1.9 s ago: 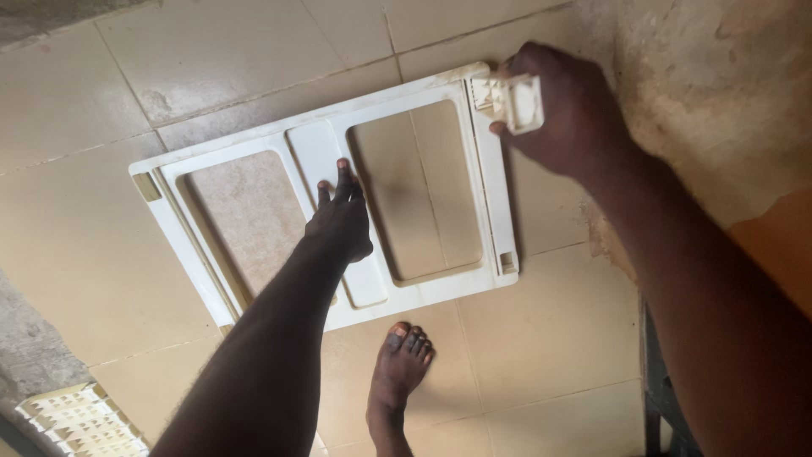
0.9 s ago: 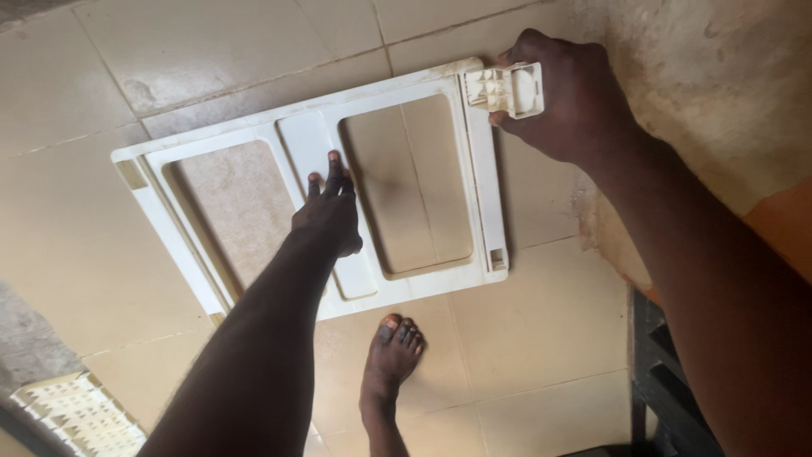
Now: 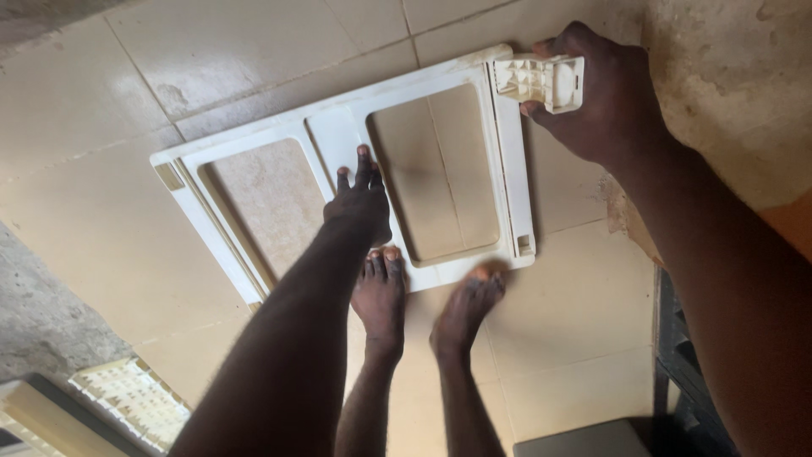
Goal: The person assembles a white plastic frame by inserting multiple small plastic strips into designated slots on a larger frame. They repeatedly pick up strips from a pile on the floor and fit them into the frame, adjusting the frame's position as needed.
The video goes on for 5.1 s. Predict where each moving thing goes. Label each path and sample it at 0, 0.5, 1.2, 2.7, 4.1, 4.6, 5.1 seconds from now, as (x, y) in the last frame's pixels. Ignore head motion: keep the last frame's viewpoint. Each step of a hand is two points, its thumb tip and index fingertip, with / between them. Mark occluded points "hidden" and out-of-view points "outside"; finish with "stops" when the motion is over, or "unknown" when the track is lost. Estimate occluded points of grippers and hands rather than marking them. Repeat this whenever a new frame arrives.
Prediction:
white ribbed plastic strip: (539, 81) (537, 91) (543, 95) (335, 250) (109, 446) (75, 375) (80, 354)
left hand: (373, 229)/(374, 160) (375, 230)/(372, 162) (446, 166)/(451, 95) (326, 264)/(330, 256) (115, 456)/(135, 428) (105, 415)/(121, 400) (129, 391)/(140, 379)
right hand: (521, 103)/(546, 63) (523, 123)/(545, 68) (521, 129)/(542, 69) (410, 264)/(419, 226) (155, 424)/(162, 409) (118, 351)/(124, 343) (114, 327)/(112, 317)

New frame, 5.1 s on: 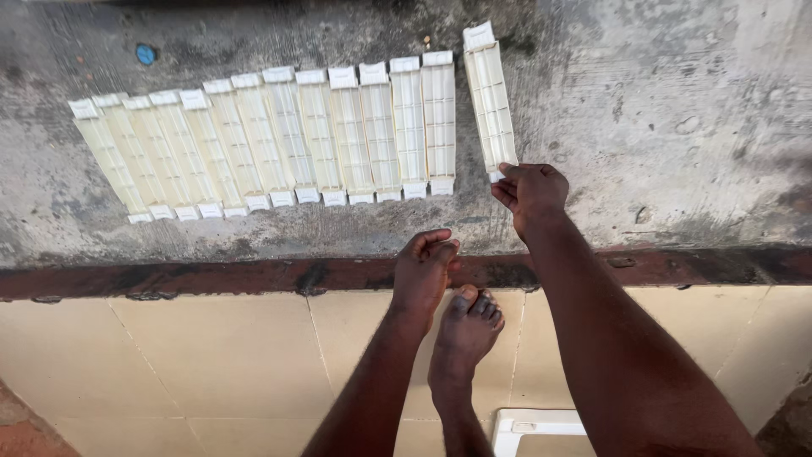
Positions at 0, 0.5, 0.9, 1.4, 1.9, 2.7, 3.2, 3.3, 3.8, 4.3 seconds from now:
white ribbed plastic strip: (490, 103) (478, 130) stops
left hand: (454, 247)/(451, 236) (409, 260)/(408, 250) (335, 270)/(339, 258) (360, 337)/(363, 325) (390, 393)/(389, 378) outside (336, 441)/(323, 449) outside/(313, 455) (243, 306)/(237, 291) (243, 297)/(241, 285)
right hand: (507, 167)/(518, 167) (486, 191)/(502, 186) (429, 270)/(430, 265) (375, 335)/(376, 331) (505, 423)/(503, 424) (475, 443)/(450, 456) (448, 429)/(448, 424) (436, 407)/(436, 405) (391, 295)/(396, 296) (451, 208)/(460, 199)

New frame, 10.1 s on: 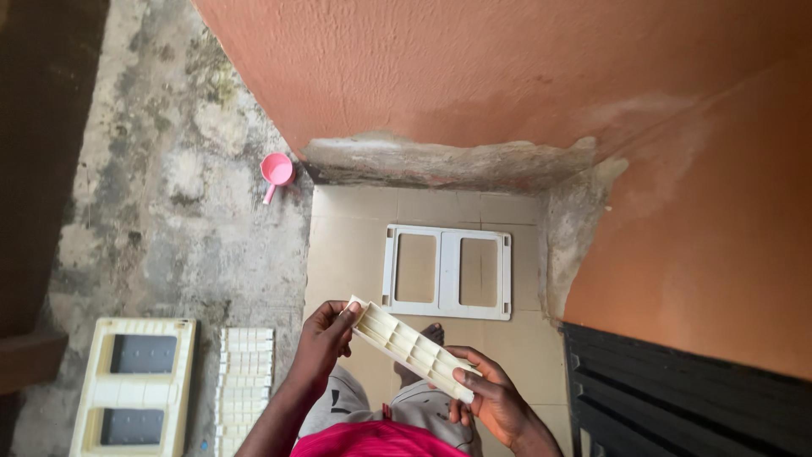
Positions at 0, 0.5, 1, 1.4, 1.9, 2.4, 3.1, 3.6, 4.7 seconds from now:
white ribbed plastic strip: (414, 349) (438, 310) (421, 276) (421, 269) (413, 269) (420, 282) (411, 295) (411, 284) (410, 261)
left hand: (354, 307)/(356, 314) (368, 283)/(363, 310) (355, 270)/(363, 248) (355, 268)/(359, 244) (349, 273)/(356, 247) (362, 297)/(385, 293) (391, 301)/(396, 288) (389, 299)/(391, 279) (400, 287)/(392, 272)
right hand: (459, 369)/(443, 353) (483, 327)/(472, 307) (469, 296)/(468, 278) (464, 294)/(479, 256) (461, 291)/(476, 243) (456, 261)/(476, 243) (447, 273)/(474, 255) (429, 296)/(432, 256) (420, 249)/(417, 244)

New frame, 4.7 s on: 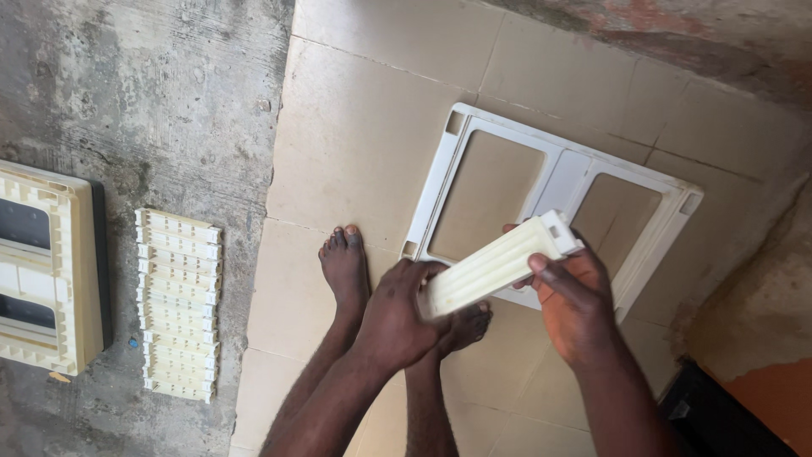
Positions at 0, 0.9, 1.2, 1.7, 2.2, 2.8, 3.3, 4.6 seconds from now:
white ribbed plastic strip: (497, 265) (501, 162) (508, 165) (510, 148) (499, 131) (479, 134) (479, 131) (463, 130)
left hand: (452, 315)/(442, 269) (446, 200)/(439, 130) (467, 192)/(468, 155) (416, 203)/(405, 175) (408, 207)/(402, 194) (436, 198)/(431, 187) (410, 228)/(406, 218) (440, 179)/(438, 178)
right hand: (543, 257)/(532, 224) (485, 165)/(525, 125) (497, 145)/(539, 104) (505, 163)/(536, 127) (492, 147)/(516, 111) (471, 150)/(490, 112) (467, 146)/(489, 108) (449, 143)/(462, 105)

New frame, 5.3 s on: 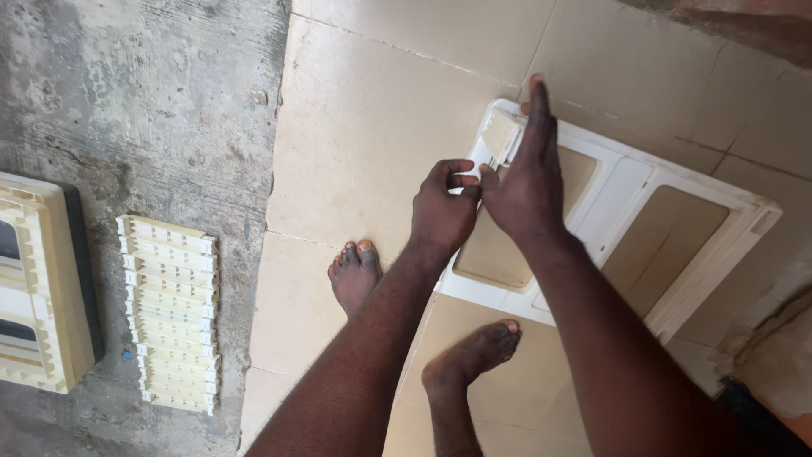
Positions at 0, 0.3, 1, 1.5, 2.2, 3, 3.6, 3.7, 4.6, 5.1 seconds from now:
white ribbed plastic strip: (500, 135) (518, 115) stops
white ribbed plastic strip: (166, 232) (166, 232) (166, 232) (166, 232) (166, 232) (161, 226) (100, 260) (95, 276) (264, 395) (319, 393)
left hand: (475, 187)/(469, 170) (465, 215)/(457, 197) (413, 324)/(406, 315) (370, 383)/(372, 373) (247, 355)/(237, 351) (263, 341)/(263, 339) (259, 343)/(255, 339) (258, 346)/(253, 340) (286, 408)/(301, 376) (317, 396)/(317, 361)
right hand: (483, 164)/(539, 81) (510, 207)/(583, 135) (489, 319)/(506, 269) (454, 292)/(455, 264) (260, 263)/(266, 248) (228, 232)/(226, 202) (188, 253)/(192, 244) (194, 268)/(195, 258) (291, 374)/(278, 360) (426, 363)/(427, 288)

